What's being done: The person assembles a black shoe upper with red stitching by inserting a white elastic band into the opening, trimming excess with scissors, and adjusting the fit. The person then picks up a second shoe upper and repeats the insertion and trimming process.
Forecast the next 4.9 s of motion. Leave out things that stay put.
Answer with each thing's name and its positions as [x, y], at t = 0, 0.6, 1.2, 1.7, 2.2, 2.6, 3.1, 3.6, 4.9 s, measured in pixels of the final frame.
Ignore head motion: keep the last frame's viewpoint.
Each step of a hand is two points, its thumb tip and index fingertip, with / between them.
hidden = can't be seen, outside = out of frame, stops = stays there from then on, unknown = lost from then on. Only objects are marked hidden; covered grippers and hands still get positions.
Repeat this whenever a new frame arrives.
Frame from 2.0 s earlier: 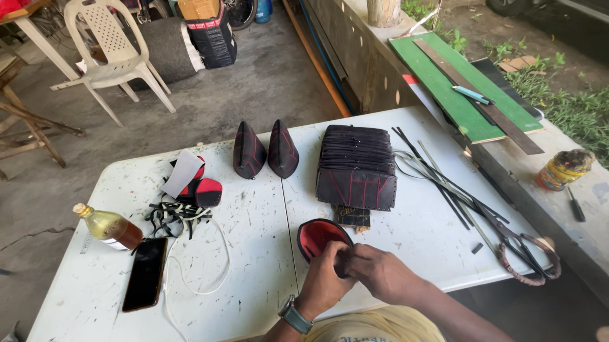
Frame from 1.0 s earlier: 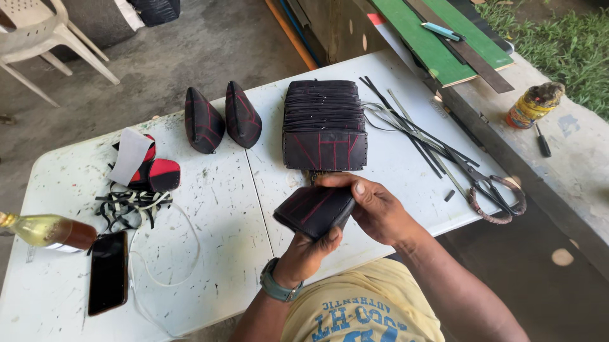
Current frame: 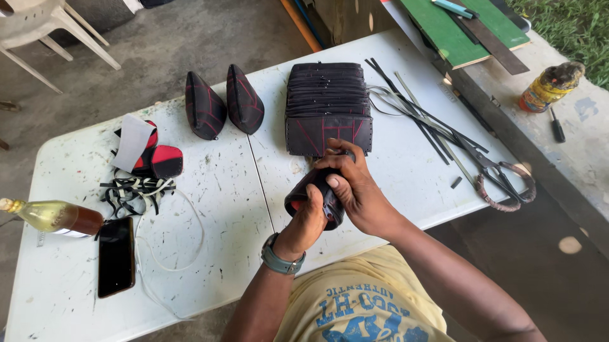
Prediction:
black red-stitched shoe upper: [315, 199] [342, 211] [363, 202] [353, 203] [357, 211] [354, 207] [348, 204] [353, 212] [349, 217]
left hand: [313, 189]/[339, 180] [361, 185]/[376, 186] [376, 213]/[372, 216] [359, 204]/[354, 208] [368, 216]/[363, 217] [348, 196]/[354, 195] [321, 196]/[320, 174] [325, 196]/[332, 176] [327, 200]/[332, 183]
right hand: [329, 181]/[320, 164] [359, 227]/[364, 177] [405, 192]/[389, 183] [372, 174]/[361, 175] [380, 184]/[365, 179] [377, 179]/[377, 162] [339, 218]/[339, 217] [338, 227]/[334, 225] [344, 228]/[329, 224]

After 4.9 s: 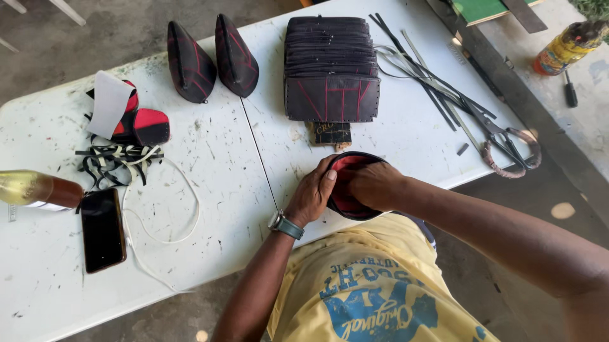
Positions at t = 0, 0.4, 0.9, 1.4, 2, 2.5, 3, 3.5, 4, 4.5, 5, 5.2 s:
black red-stitched shoe upper: [356, 185] [356, 182] [358, 181] [355, 184] [353, 184] [351, 182] [353, 165] [289, 154] [224, 150] [204, 138] stops
left hand: [335, 168]/[339, 150] [335, 166]/[338, 149] [354, 183]/[354, 185] [381, 185]/[376, 188] [357, 190]/[348, 190] [348, 195]/[348, 197] [338, 192]/[335, 182] [259, 163]/[271, 148] [229, 170]/[191, 138] [182, 121]/[134, 121] [346, 165]/[327, 125] [350, 161]/[331, 125]
right hand: [350, 197]/[334, 193] [376, 203]/[375, 203] [376, 157]/[368, 146] [384, 154]/[373, 149] [384, 154]/[376, 156] [377, 153]/[372, 154] [401, 120]/[359, 129] [319, 159]/[309, 125] [241, 184]/[229, 129] [282, 168]/[285, 166] outside outside

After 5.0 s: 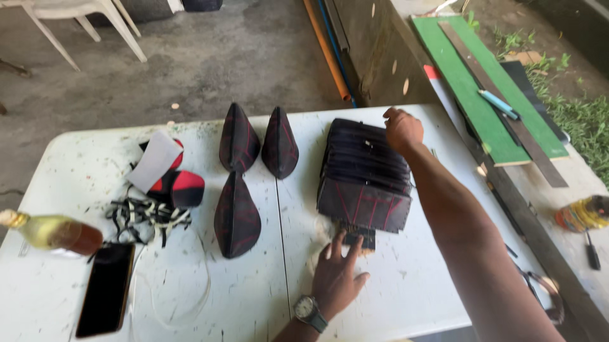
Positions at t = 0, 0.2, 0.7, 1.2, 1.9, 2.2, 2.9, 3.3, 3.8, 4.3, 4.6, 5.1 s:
black red-stitched shoe upper: [237, 217] [237, 217] [237, 217] [237, 217] [237, 217] [237, 217] [237, 217] [237, 217] [246, 227] [314, 259] [311, 275] outside
black red-stitched shoe upper: hidden [363, 119] [378, 91] [371, 270] [380, 308] [361, 282] [435, 324] [407, 314] [367, 313] [392, 341] stops
left hand: [368, 277]/[358, 234] [372, 272]/[360, 232] [373, 270]/[362, 237] [358, 259]/[353, 230] [363, 276]/[364, 259] [341, 252]/[341, 250] [409, 326]/[420, 278] [291, 258]/[291, 239] [264, 241]/[221, 207] [311, 285]/[290, 240] [319, 295]/[281, 242] [327, 330]/[328, 303]
right hand: [377, 111]/[376, 106] [367, 116]/[367, 95] [387, 91]/[393, 84] [397, 270]/[406, 242] [412, 271]/[406, 260] [398, 305]/[397, 300] [440, 334]/[426, 302] [419, 309]/[406, 288] [362, 283]/[365, 245] [324, 332]/[333, 241] outside/[327, 255] [348, 331]/[344, 309]

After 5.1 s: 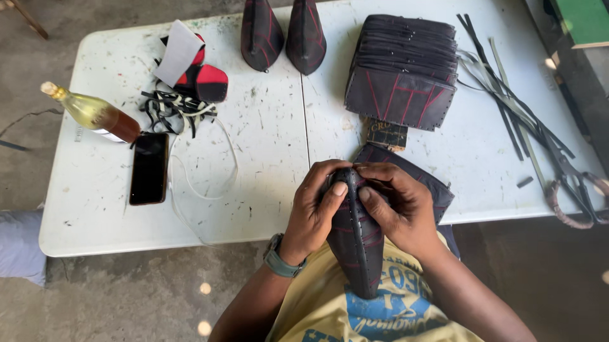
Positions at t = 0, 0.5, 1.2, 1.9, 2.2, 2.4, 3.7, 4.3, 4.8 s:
black red-stitched shoe upper: [355, 231] [361, 239] [361, 240] [360, 238] [357, 237] [359, 239] [348, 205] [263, 106] [264, 104]
black red-stitched shoe upper: [405, 182] [405, 182] [405, 182] [405, 182] [405, 182] [405, 182] [405, 182] [396, 186] [390, 149]
left hand: [343, 183]/[346, 165] [350, 178]/[354, 175] [353, 179]/[355, 178] [354, 173]/[354, 178] [349, 170]/[350, 178] [349, 170]/[350, 180] [347, 165]/[331, 151] [285, 106]/[258, 51] [376, 153]/[374, 127]
right hand: [366, 194]/[363, 174] [365, 196]/[368, 180] [370, 193]/[374, 181] [370, 218]/[374, 184] [362, 238]/[362, 189] [366, 248]/[365, 195] [367, 220]/[379, 174] [404, 203]/[421, 166] [416, 213]/[421, 167]

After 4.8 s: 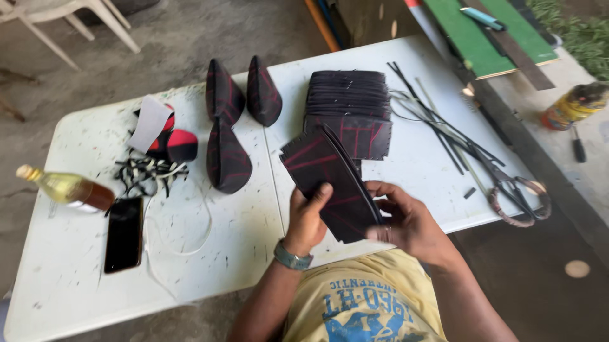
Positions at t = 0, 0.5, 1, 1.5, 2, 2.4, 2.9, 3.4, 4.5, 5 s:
black red-stitched shoe upper: [330, 183] [381, 170] [385, 202] [374, 182] [384, 191] [376, 187] [376, 182] [374, 182] [378, 188] [372, 193]
left hand: [328, 187]/[325, 166] [370, 187]/[366, 175] [365, 206]/[377, 181] [376, 195]/[368, 138] [383, 193]/[384, 146] [381, 201]/[377, 148] [378, 203]/[367, 147] [368, 175]/[364, 149] [380, 181]/[368, 158] [372, 181]/[365, 161]
right hand: [370, 236]/[368, 194] [369, 201]/[374, 186] [382, 222]/[375, 202] [404, 178]/[403, 158] [396, 208]/[396, 159] [391, 204]/[398, 160] [389, 193]/[401, 155] [383, 195]/[395, 161] [382, 193]/[395, 169] [383, 179]/[380, 167]

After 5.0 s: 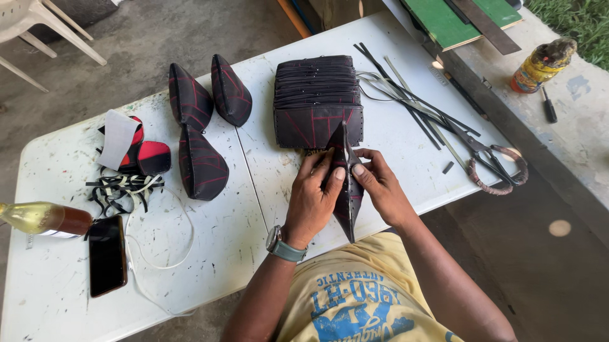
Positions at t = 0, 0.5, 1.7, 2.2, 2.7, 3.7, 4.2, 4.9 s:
black red-stitched shoe upper: [345, 182] [347, 186] [329, 225] [332, 227] [331, 232] [327, 240] [322, 208] [346, 222]
left hand: [342, 171]/[334, 151] [344, 172]/[337, 155] [325, 206]/[326, 170] [328, 203]/[324, 166] [330, 203]/[329, 175] [318, 202]/[320, 188] [303, 179]/[313, 188] [338, 227]/[336, 224]
right hand: [355, 167]/[352, 154] [353, 166]/[354, 146] [344, 198]/[335, 175] [339, 202]/[334, 181] [339, 204]/[334, 186] [332, 203]/[333, 205] [324, 243]/[327, 237] [357, 224]/[358, 228]

